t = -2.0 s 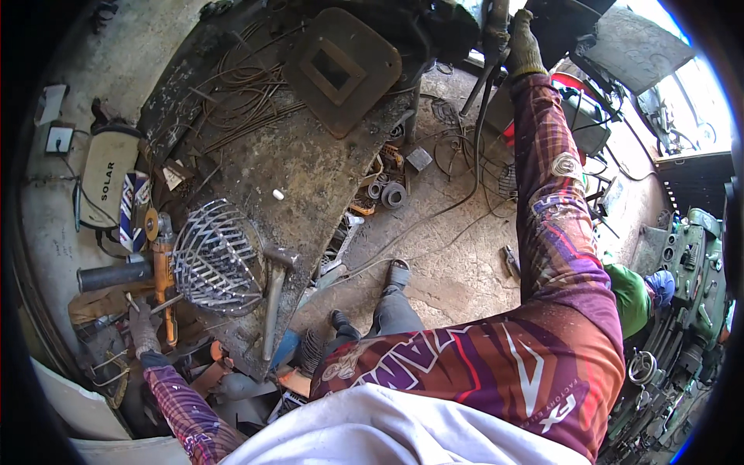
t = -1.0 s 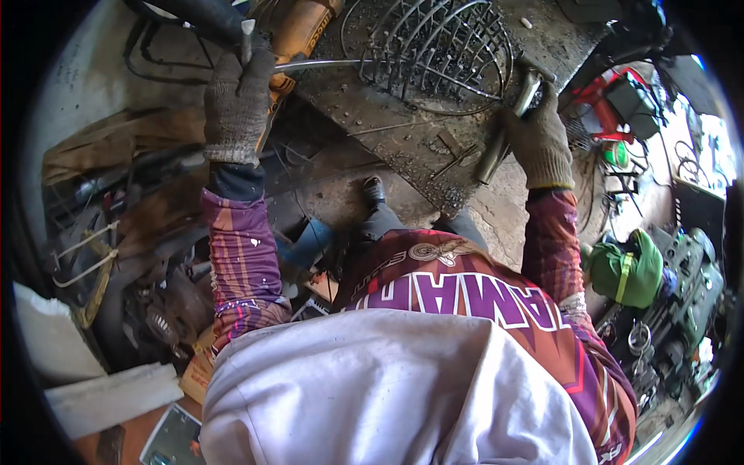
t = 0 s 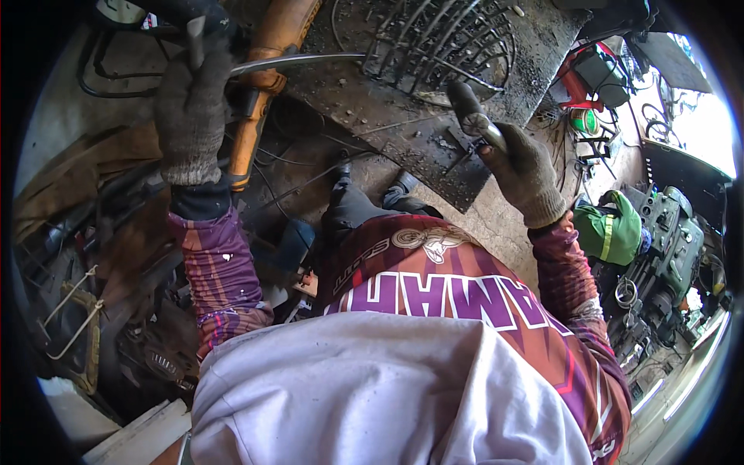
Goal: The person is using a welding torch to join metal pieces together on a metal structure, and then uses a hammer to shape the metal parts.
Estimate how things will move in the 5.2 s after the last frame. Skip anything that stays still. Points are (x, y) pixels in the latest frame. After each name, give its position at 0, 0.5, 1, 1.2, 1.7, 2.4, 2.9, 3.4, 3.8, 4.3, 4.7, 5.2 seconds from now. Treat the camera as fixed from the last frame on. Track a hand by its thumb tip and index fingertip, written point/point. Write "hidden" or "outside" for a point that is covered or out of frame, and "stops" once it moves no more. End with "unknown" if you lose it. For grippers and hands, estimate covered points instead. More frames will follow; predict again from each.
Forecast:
steel hammer with metal handle: (486, 130) (465, 145) (458, 147) (458, 124) (444, 160) (460, 173) (504, 186) (504, 198) (474, 198) (458, 190) (411, 182) (534, 144)
T-shaped chipping hammer: (258, 65) outside (320, 11) (333, 17) (329, 21) (310, 16) (364, 7) (358, 24) (333, 36) (327, 36) (324, 30) (277, 36)
left hand: (217, 53)/(217, 52) outside outside outside outside outside outside outside (322, 6)/outside (317, 6)/outside (312, 2)/outside (242, 6)/outside
right hand: (482, 151)/(485, 128) (462, 165)/(469, 136) (467, 163)/(465, 128) (466, 138)/(465, 101) (449, 169)/(447, 132) (455, 194)/(456, 154) (511, 174)/(483, 158) (515, 173)/(485, 154) (487, 179)/(462, 159) (453, 185)/(452, 165) (400, 210)/(424, 172) (522, 144)/(538, 138)

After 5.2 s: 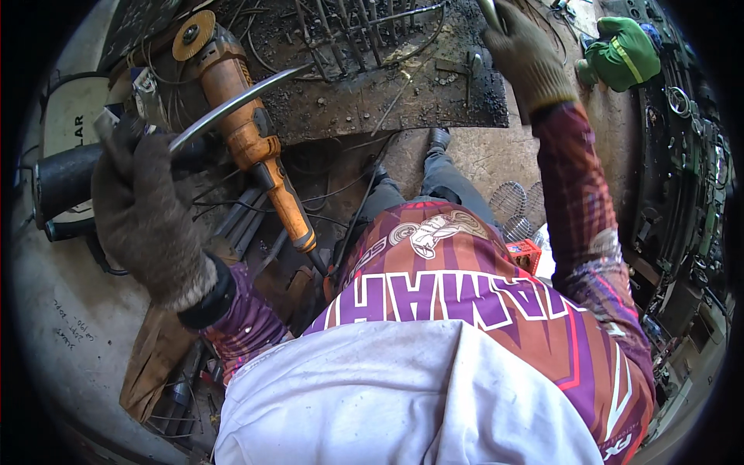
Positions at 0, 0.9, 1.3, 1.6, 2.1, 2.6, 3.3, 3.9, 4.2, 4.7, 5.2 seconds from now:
steel hammer with metal handle: (491, 14) outside stops
T-shaped chipping hammer: (203, 122) (549, 34) (405, 116) (258, 140) (280, 109) (282, 72) (482, 28) (523, 59) (453, 30) (407, 48) (411, 48)
left hand: (155, 131)/(138, 122) (586, 124)/(591, 86) (354, 157)/(352, 139) (210, 186)/(194, 161) (241, 137)/(231, 120) (235, 74)/(227, 61) (498, 99)/(508, 58) (373, 105)/(364, 66) (272, 102)/(258, 77) (275, 101)/(256, 76) (294, 62)/(267, 32)
right hand: (483, 23)/(492, 8) (628, 142)/(532, 33) (560, 178)/(490, 51) (528, 111)/(498, 54) (532, 117)/(504, 67) (528, 97)/(500, 58) (558, 173)/(480, 37) (559, 57)/(539, 40) (484, 17)/(463, 9) (426, 43)/(407, 39) (424, 38)/(405, 33)

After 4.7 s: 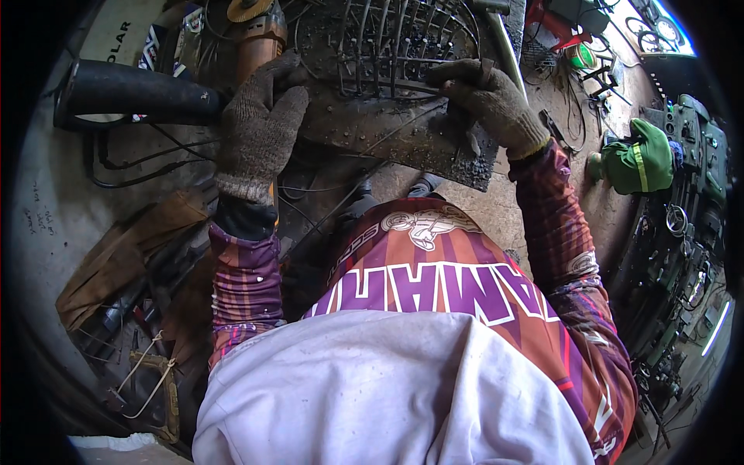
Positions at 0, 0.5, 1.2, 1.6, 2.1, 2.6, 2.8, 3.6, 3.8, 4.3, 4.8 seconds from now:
T-shaped chipping hammer: (428, 90) (432, 91) (434, 91) (444, 94) (442, 96) (444, 99) (439, 96) (535, 145) (533, 144) (455, 168) (338, 155)
left hand: (295, 91)/(290, 62) (327, 63)/(317, 25) (335, 71)/(329, 24) (329, 80)/(316, 36) (330, 79)/(319, 38) (328, 80)/(319, 42) (325, 80)/(317, 45) (385, 93)/(429, 53) (391, 82)/(435, 48) (404, 198)/(390, 158) (339, 250)/(350, 178)
right hand: (447, 92)/(432, 82) (447, 86)/(433, 75) (446, 82)/(433, 72) (465, 85)/(453, 73) (466, 85)/(454, 78) (469, 89)/(456, 80) (467, 87)/(455, 74) (573, 163)/(564, 142) (571, 162)/(563, 139) (492, 212)/(484, 188) (335, 281)/(324, 221)

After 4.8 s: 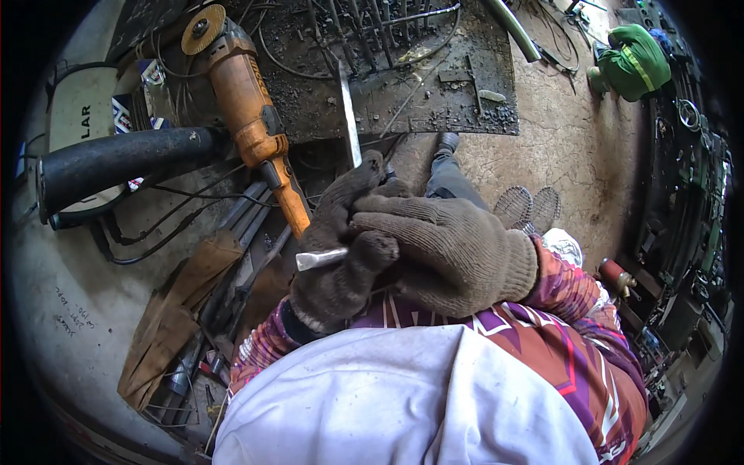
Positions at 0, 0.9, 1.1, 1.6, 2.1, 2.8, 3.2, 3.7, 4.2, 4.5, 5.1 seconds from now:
T-shaped chipping hammer: (355, 145) (352, 134) (349, 131) (318, 144) (334, 141) (328, 134) (255, 167) (253, 169) (254, 181) stops
left hand: (392, 247)/(375, 166) (345, 206)/(347, 165) (334, 191)/(332, 151) (290, 178)/(289, 147) (314, 171)/(312, 144) (308, 166)/(307, 139) (231, 220)/(223, 182) (227, 212)/(219, 179) (234, 225)/(225, 198) (233, 220)/(222, 188) (236, 217)/(227, 189)
right hand: (396, 279)/(365, 220) (484, 167)/(482, 135) (493, 158)/(487, 130) (506, 138)/(498, 116) (500, 145)/(491, 122) (503, 142)/(495, 120) (506, 143)/(498, 120) (461, 95)/(458, 73) (398, 70)/(399, 55) (401, 66)/(397, 59) (398, 72)/(410, 55)

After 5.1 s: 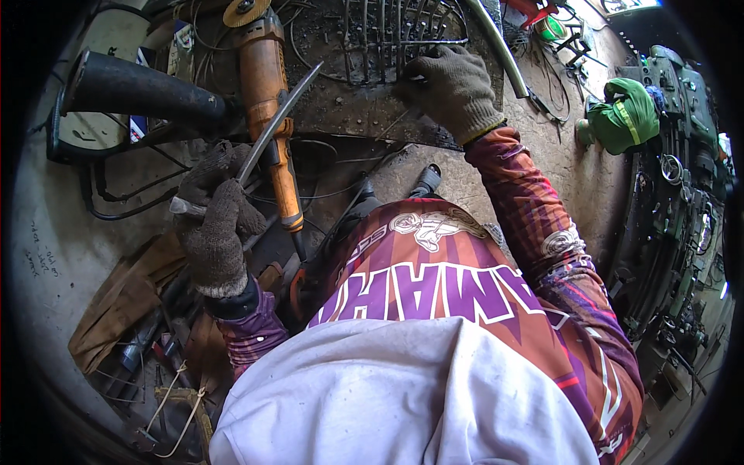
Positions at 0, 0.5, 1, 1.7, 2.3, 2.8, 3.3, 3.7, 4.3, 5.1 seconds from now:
T-shaped chipping hammer: (256, 150) (252, 153) (252, 146) (294, 82) (301, 98) (299, 115) (297, 129) (306, 155) (305, 131) (304, 96)
welding electrode holder with rod: hidden hidden hidden hidden hidden hidden outside outside hidden (613, 32)
left hand: (231, 183)/(229, 156) (229, 184)/(227, 156) (226, 181)/(225, 155) (304, 119)/(282, 88) (326, 113)/(308, 100) (327, 113)/(308, 107) (304, 149)/(296, 123) (296, 162)/(274, 146) (314, 124)/(273, 117) (326, 128)/(320, 114)
right hand: (401, 89)/(414, 76) (403, 84)/(420, 75) (550, 106)/(545, 102) (463, 209)/(464, 212) (471, 208)/(470, 213) (496, 182)/(496, 185) (516, 24)/(508, 34) outside outside (622, 44)/(605, 29)

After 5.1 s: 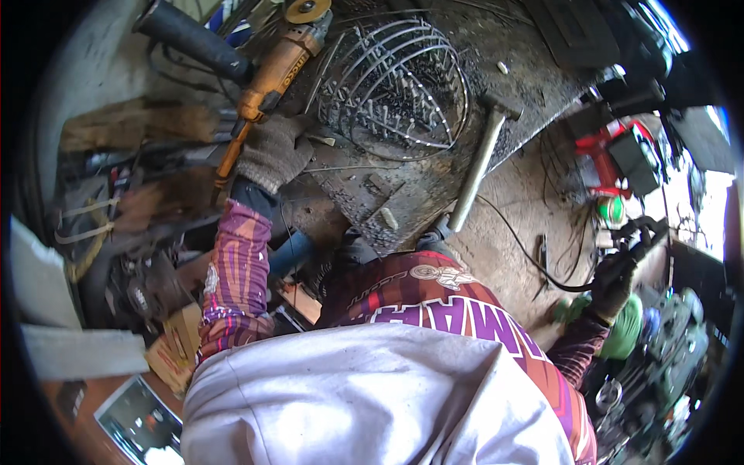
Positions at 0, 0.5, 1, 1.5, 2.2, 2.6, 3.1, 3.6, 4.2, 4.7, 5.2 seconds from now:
welding electrode holder with rod: (637, 250) (547, 328) (489, 317) (372, 305) (329, 265) (328, 263) (328, 257) (319, 270) (325, 258) stops
left hand: (306, 139)/(313, 126) (314, 143)/(321, 121) (301, 141)/(312, 121) (310, 195)/(317, 180) (275, 191)/(285, 177) (274, 123)/(280, 89) (274, 118)/(283, 82) (275, 120)/(283, 83) (275, 119)/(283, 82) (269, 118)/(276, 81) (277, 118)/(285, 81)
right hand: (635, 265)/(634, 242) (515, 345)/(520, 320) (442, 333)/(457, 308) (336, 292)/(381, 281) (318, 275)/(327, 264) (315, 273)/(328, 264) (312, 265)/(324, 258) (306, 270)/(319, 263) (316, 268)/(324, 257) (309, 271)/(328, 262) (306, 265)/(316, 257)

